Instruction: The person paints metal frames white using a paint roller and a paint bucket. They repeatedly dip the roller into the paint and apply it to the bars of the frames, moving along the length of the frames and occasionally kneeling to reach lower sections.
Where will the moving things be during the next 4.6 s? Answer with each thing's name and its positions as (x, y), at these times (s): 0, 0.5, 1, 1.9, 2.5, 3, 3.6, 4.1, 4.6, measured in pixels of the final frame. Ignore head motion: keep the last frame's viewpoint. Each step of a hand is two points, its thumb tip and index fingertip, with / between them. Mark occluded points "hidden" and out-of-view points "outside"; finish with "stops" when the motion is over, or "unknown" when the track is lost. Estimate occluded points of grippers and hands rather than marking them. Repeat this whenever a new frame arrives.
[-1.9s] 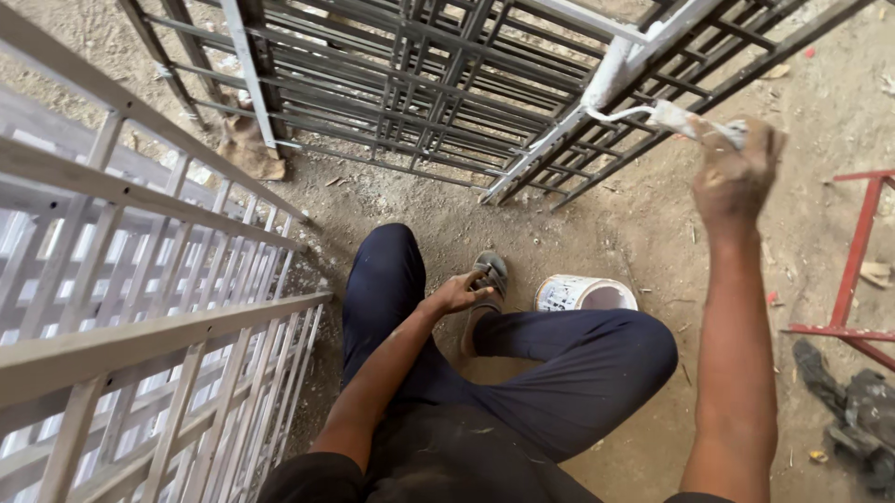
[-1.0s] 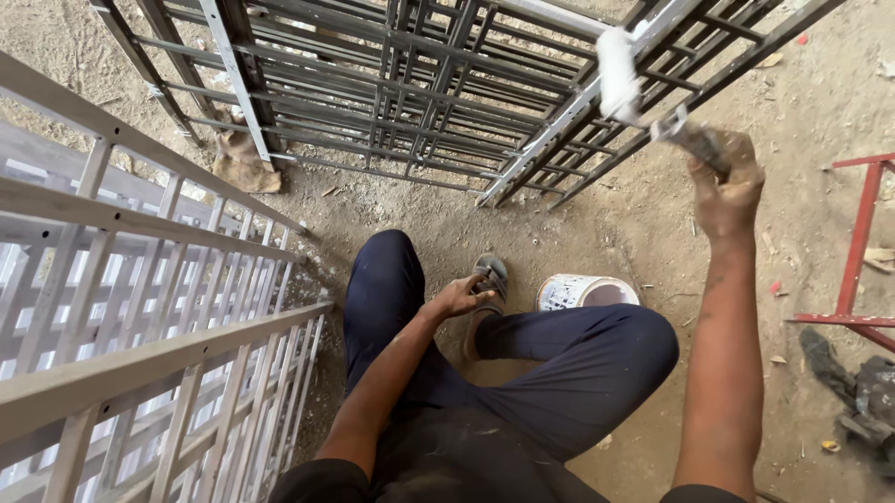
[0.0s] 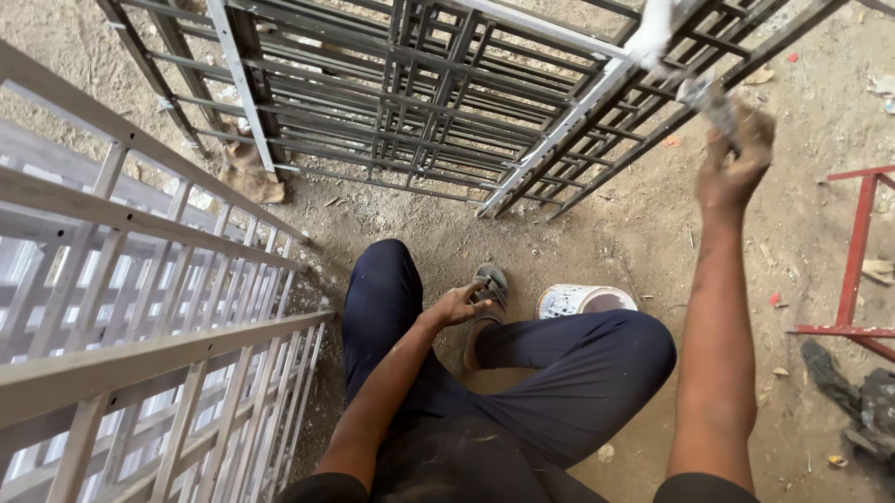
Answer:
white paint roller: (685, 87) (672, 85) (675, 86) (753, 27) (736, 48) outside (628, 47) (583, 22) (566, 71)
left hand: (498, 301)/(487, 279) (494, 299)/(486, 280) (495, 299)/(486, 280) (495, 302)/(488, 282) (492, 301)/(485, 281) (477, 236)/(475, 225) (454, 88)/(441, 39) (442, 131)/(429, 77) (441, 133)/(431, 80)
right hand: (714, 123)/(718, 105) (687, 121)/(698, 95) (659, 139)/(680, 105) (768, 96)/(797, 56) (764, 99)/(776, 74) (696, 62)/(693, 14) (658, 110)/(673, 81) (648, 95)/(638, 65) (542, 155)/(562, 110)

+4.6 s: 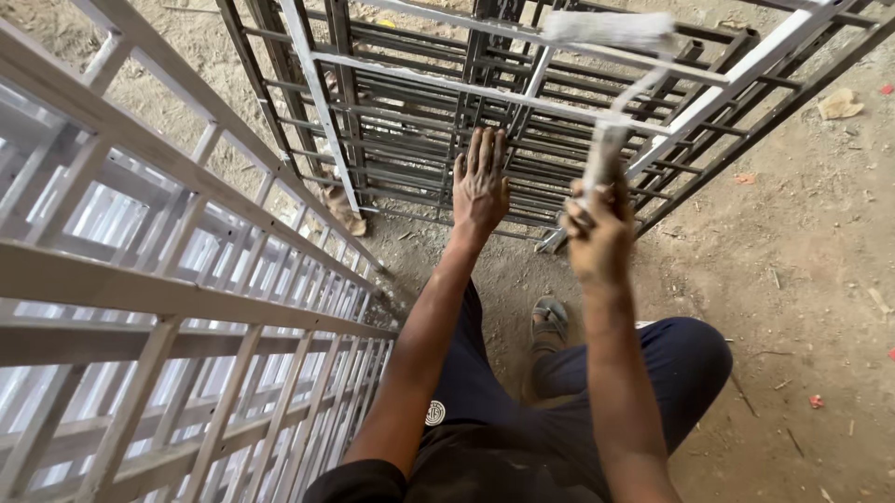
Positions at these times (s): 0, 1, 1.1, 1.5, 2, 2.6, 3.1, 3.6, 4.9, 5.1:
white paint roller: (615, 115) (576, 87) (581, 74) (554, 81) (618, 111) (625, 92) (687, 107) hidden (715, 106) (729, 106)
left hand: (505, 175)/(497, 131) (482, 174)/(496, 122) (481, 176)/(495, 123) (480, 173)/(489, 116) (479, 179)/(480, 123) (474, 184)/(480, 127) (471, 179)/(480, 123) (470, 181)/(480, 126) (476, 175)/(494, 124) (477, 176)/(495, 126)
right hand: (596, 186)/(614, 148) (558, 150)/(573, 120) (560, 145)/(576, 113) (540, 138)/(554, 102) (609, 164)/(627, 133) (631, 129)/(642, 96) (679, 108)/(669, 101) (716, 125)/(706, 117) (701, 90)/(716, 138) (703, 87)/(712, 129)

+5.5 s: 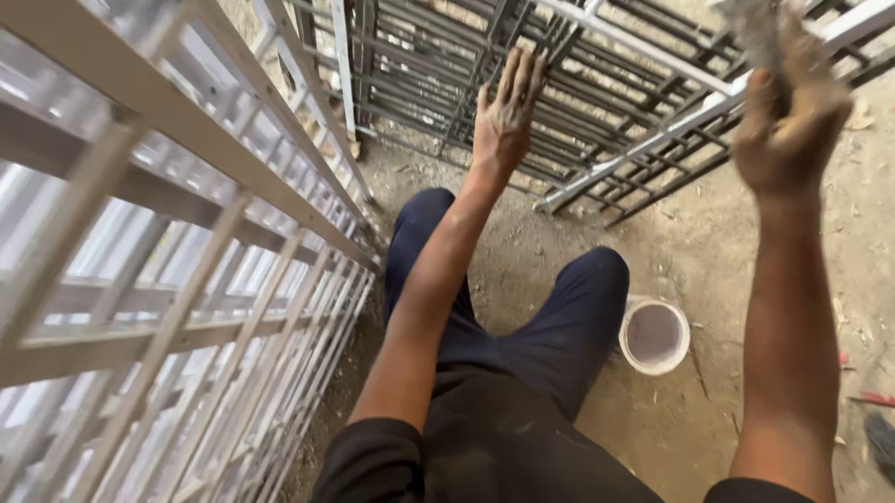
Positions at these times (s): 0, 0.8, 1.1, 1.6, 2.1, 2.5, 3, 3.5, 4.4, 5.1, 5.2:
white paint roller: (752, 17) outside outside (619, 7) (652, 61) (664, 86) (754, 116) (614, 28) outside (613, 28) (653, 20)
right hand: (778, 57)/(792, 12) (807, 12)/outside (754, 47)/outside (679, 73)/(681, 50) (709, 119)/(706, 92) (704, 146)/(725, 126) (761, 177)/(764, 182) (650, 81)/(660, 101) outside (654, 97)/(666, 52) (674, 94)/(679, 46)

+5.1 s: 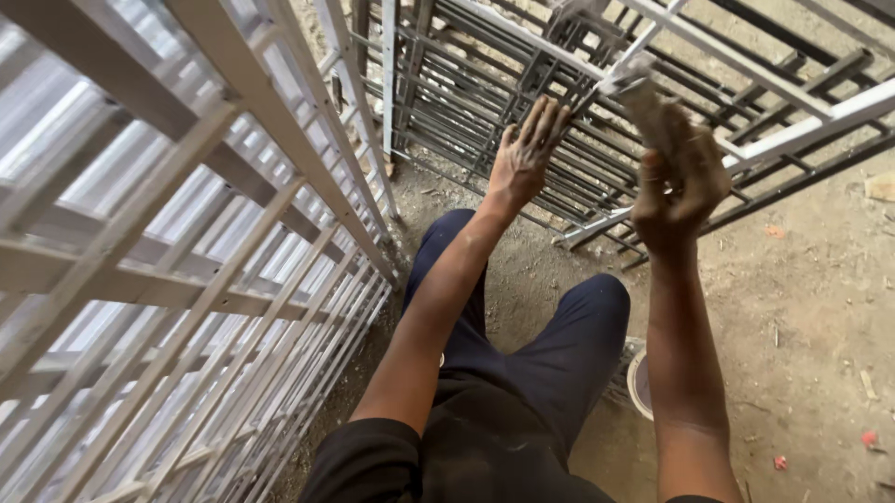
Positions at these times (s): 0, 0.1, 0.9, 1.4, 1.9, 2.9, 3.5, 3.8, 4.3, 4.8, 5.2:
white paint roller: (625, 78) (661, 74) (733, 37) (600, 81) (543, 27) (654, 32) (655, 52) (598, 62) (573, 83) (539, 61) (516, 41)
left hand: (528, 152)/(568, 108) (528, 153)/(568, 107) (532, 151)/(571, 104) (533, 148)/(574, 107) (531, 152)/(565, 103) (518, 153)/(561, 106) (511, 153)/(556, 106) (518, 152)/(558, 102) (512, 156)/(551, 108) (531, 145)/(547, 104) (532, 132)/(561, 97)
right hand: (660, 140)/(672, 101) (678, 138)/(684, 98) (766, 104)/(769, 66) (661, 112)/(640, 109) (585, 59)/(567, 55) (698, 96)/(698, 69) (670, 111)/(674, 85) (603, 127)/(618, 110) (577, 120)/(590, 97) (508, 110)/(557, 83) (502, 31)/(481, 46)

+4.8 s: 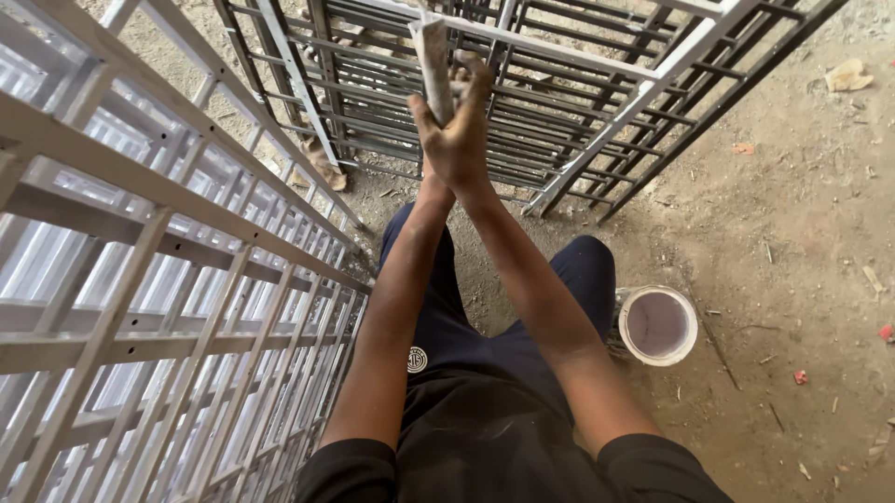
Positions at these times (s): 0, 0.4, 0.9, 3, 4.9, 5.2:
white paint roller: (428, 31) (391, 15) outside hidden outside outside
left hand: (465, 120)/(467, 74) (456, 107)/(472, 63) (471, 117)/(476, 76) (460, 113)/(490, 55) (478, 99)/(497, 44) (475, 101)/(496, 44)
right hand: (413, 89)/(453, 48) (370, 7)/(361, 29) (380, 9)/(359, 25) unknown

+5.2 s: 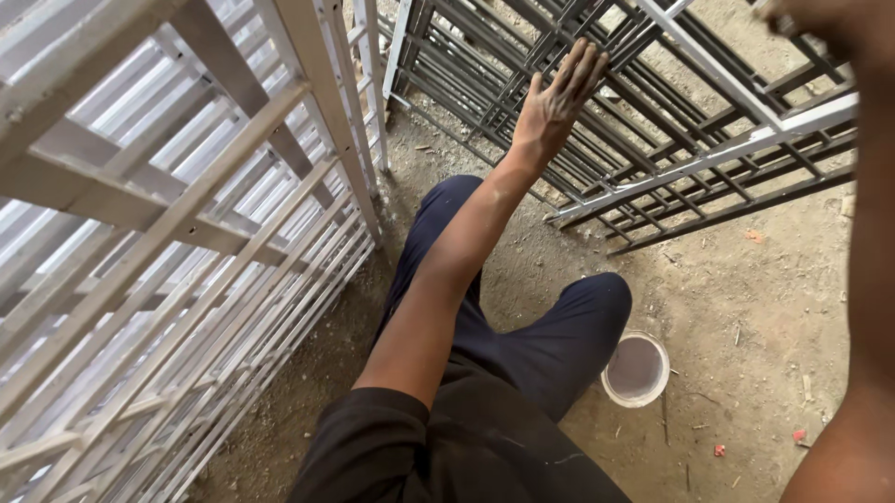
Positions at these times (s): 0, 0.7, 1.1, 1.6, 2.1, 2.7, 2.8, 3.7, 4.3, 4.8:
white paint roller: (768, 3) (749, 35) (745, 4) (694, 10) (654, 14) (611, 0) (591, 15) (601, 45) (578, 14) hidden
left hand: (565, 93)/(618, 45) (566, 89)/(619, 45) (568, 92)/(616, 44) (563, 88)/(618, 47) (565, 89)/(619, 49) (569, 120)/(591, 81) (567, 121)/(589, 81) (560, 119)/(578, 77) (567, 121)/(584, 83) (565, 118)/(591, 80)

